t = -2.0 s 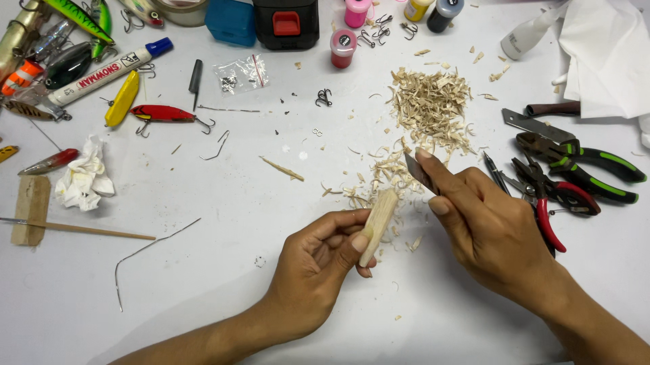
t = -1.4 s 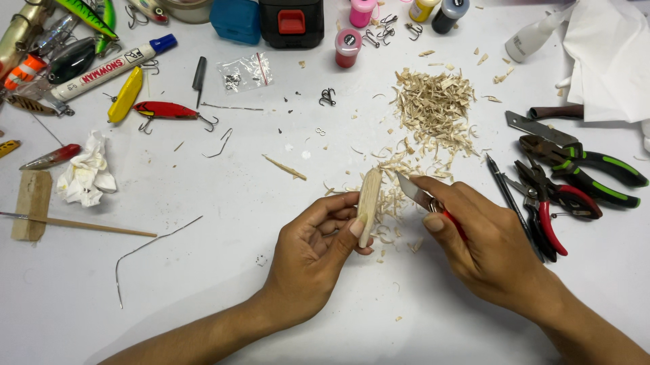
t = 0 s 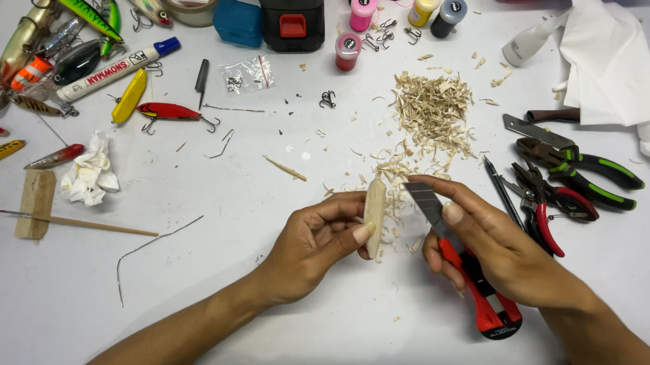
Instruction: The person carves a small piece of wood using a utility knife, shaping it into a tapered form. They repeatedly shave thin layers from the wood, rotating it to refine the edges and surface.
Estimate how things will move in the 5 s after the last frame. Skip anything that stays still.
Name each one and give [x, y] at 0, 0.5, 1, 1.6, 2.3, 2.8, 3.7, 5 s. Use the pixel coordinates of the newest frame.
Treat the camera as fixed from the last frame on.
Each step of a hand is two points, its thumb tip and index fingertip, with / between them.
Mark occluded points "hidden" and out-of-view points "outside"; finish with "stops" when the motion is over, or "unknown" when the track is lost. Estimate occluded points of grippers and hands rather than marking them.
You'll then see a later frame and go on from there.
small tapered piece of wood: [374, 217] [370, 215] [375, 226] [371, 223] [399, 242] [374, 216] [363, 214] [368, 220]
red and black utility knife: [457, 260] [461, 254] [461, 249] [453, 261] [461, 237] [445, 211] [416, 241] [419, 237]
left hand: [367, 232]/[384, 217] [374, 234]/[375, 212] [380, 244]/[379, 223] [372, 235]/[386, 219] [393, 269]/[410, 230] [365, 250]/[349, 263] [356, 241]/[341, 254] [361, 251]/[344, 264]
right hand: [446, 214]/[407, 182] [421, 239]/[398, 208] [417, 236]/[408, 231] [402, 260]/[403, 250] [423, 217]/[410, 219] [459, 204]/[409, 206] [382, 241]/[404, 241] [388, 237]/[415, 241]

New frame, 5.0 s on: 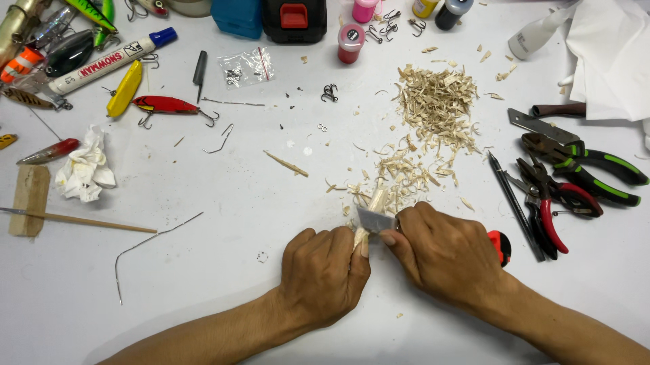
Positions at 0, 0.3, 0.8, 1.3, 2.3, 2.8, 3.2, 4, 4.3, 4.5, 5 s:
small tapered piece of wood: [370, 215] [368, 217] [370, 223] [384, 236] [385, 194] [371, 189] [375, 188] [372, 181] [372, 182] [372, 180] [373, 187]
red and black utility knife: [421, 231] [421, 231] [422, 226] [446, 224] [447, 169] [425, 209] [418, 214] [415, 208] stops
left hand: [363, 246]/[345, 259] [363, 246]/[345, 261] [364, 250]/[346, 264] [375, 256]/[354, 267] [381, 205]/[404, 183] [384, 240]/[392, 168] [400, 233]/[394, 165] [393, 219]/[388, 208] [395, 227]/[386, 163] [393, 223]/[384, 208] [398, 217]/[392, 206]
right hand: [390, 231]/[416, 235] [384, 236]/[410, 237] [388, 229]/[416, 231] [410, 223]/[408, 186] [403, 166]/[383, 181] [400, 209]/[414, 200] [392, 215]/[419, 217] [401, 206]/[420, 214] [388, 211]/[419, 216] [397, 207]/[419, 215] [400, 197]/[427, 214]

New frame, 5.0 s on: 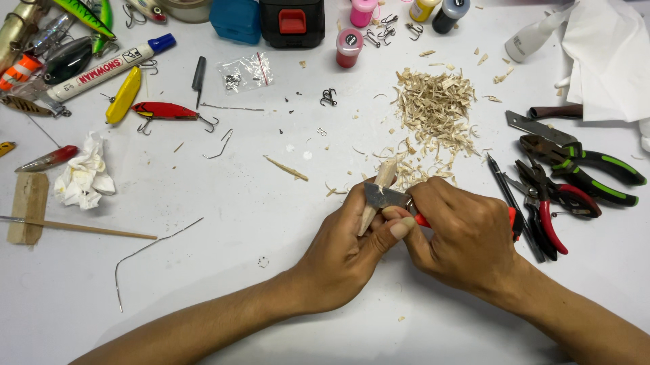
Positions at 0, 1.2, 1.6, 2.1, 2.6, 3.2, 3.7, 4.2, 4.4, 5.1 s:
small tapered piece of wood: [376, 195] [372, 198] [375, 197] [373, 195] [372, 197] [367, 204] [366, 206] [365, 201] [368, 203] [376, 205]
red and black utility knife: [422, 215] [423, 219] [422, 218] [419, 216] [418, 215] [418, 214] [426, 209] [423, 225] stops
left hand: [401, 225]/[394, 213] [407, 227]/[401, 157] [407, 231]/[397, 154] [398, 223]/[388, 160] [397, 220]/[388, 162] [397, 215]/[392, 170] [405, 219]/[396, 174] [414, 255]/[388, 166] [409, 256]/[393, 166] [412, 255]/[401, 169]
right hand: [403, 204]/[430, 221] [398, 215]/[427, 223] [401, 216]/[429, 223] [395, 212]/[423, 222] [393, 210]/[423, 219] [399, 207]/[423, 216] [400, 200]/[427, 211] [396, 222]/[427, 226] [393, 226]/[421, 229] [397, 228]/[423, 232]

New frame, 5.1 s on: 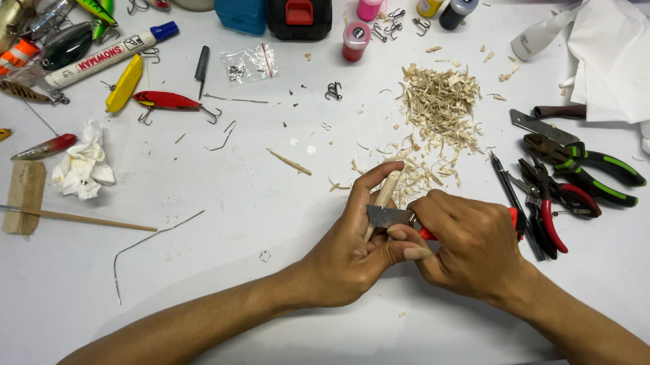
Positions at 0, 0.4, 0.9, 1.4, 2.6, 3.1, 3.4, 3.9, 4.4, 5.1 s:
red and black utility knife: [428, 227] [427, 223] [430, 221] [446, 213] [429, 229] [448, 216] [438, 229] [429, 233] [428, 238] [432, 234]
left hand: [418, 252]/[408, 165] [414, 242]/[404, 169] [411, 235]/[405, 175] [424, 239]/[396, 194] [422, 251]/[406, 180] [428, 249]/[399, 190] [433, 272]/[407, 187] [434, 264]/[409, 186] [423, 276]/[409, 173] [426, 262]/[410, 182]
right hand: [402, 225]/[428, 229] [401, 222]/[429, 229] [403, 218]/[431, 223] [417, 202]/[444, 217] [401, 222]/[431, 230] [421, 205]/[446, 217] [413, 220]/[437, 227] [400, 228]/[431, 235] [397, 237]/[429, 238] [402, 227]/[434, 235]

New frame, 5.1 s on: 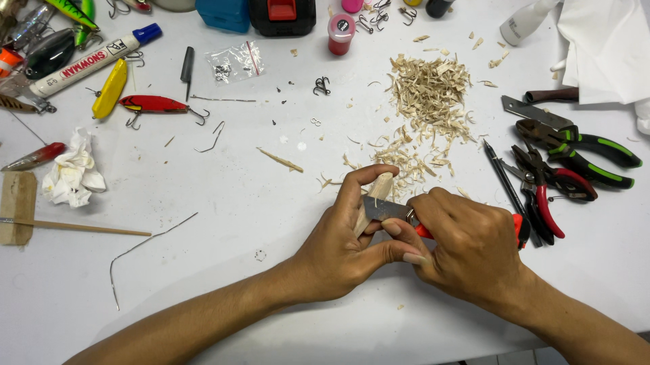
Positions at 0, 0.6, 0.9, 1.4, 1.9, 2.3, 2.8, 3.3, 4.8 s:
small tapered piece of wood: [373, 202] [368, 206] [369, 212] [381, 212] [382, 216] [386, 189] [362, 180] [373, 199] [375, 196]
red and black utility knife: [425, 225] [426, 220] [432, 214] [487, 195] [467, 202] [458, 221] [437, 215] [427, 220] [422, 222]
left hand: [418, 254]/[400, 175] [414, 242]/[393, 180] [415, 237]/[388, 199] [424, 258]/[411, 190] [405, 241]/[399, 183] [379, 188]/[408, 191] [355, 169]/[392, 174] [410, 252]/[391, 203] [418, 238]/[381, 209]
right hand: [394, 220]/[426, 226] [394, 212]/[427, 219] [401, 206]/[436, 220] [444, 179]/[444, 178] [412, 204]/[406, 203] [412, 212]/[414, 227] [409, 215]/[437, 217] [398, 218]/[422, 220] [396, 215]/[427, 228]

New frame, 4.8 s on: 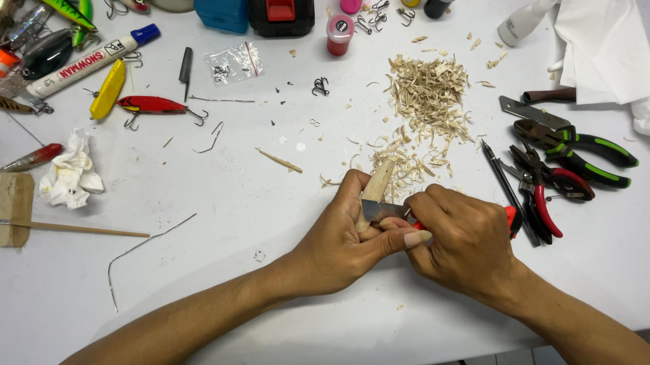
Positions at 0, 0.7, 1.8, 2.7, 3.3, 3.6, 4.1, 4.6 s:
red and black utility knife: [420, 221] [420, 221] [425, 217] [423, 217] [422, 212] [432, 208] [431, 216] [422, 222]
left hand: [416, 238]/[380, 209] [417, 242]/[382, 210] [415, 230]/[386, 210] [418, 242]/[371, 209] [419, 232]/[363, 215] [419, 230]/[363, 216] [422, 252]/[383, 210] [417, 255]/[369, 217]
right hand: [395, 215]/[425, 227] [393, 217]/[426, 226] [396, 205]/[427, 219] [393, 220]/[429, 220] [393, 205]/[426, 216] [401, 201]/[435, 211] [403, 212]/[430, 210] [387, 228]/[427, 223]

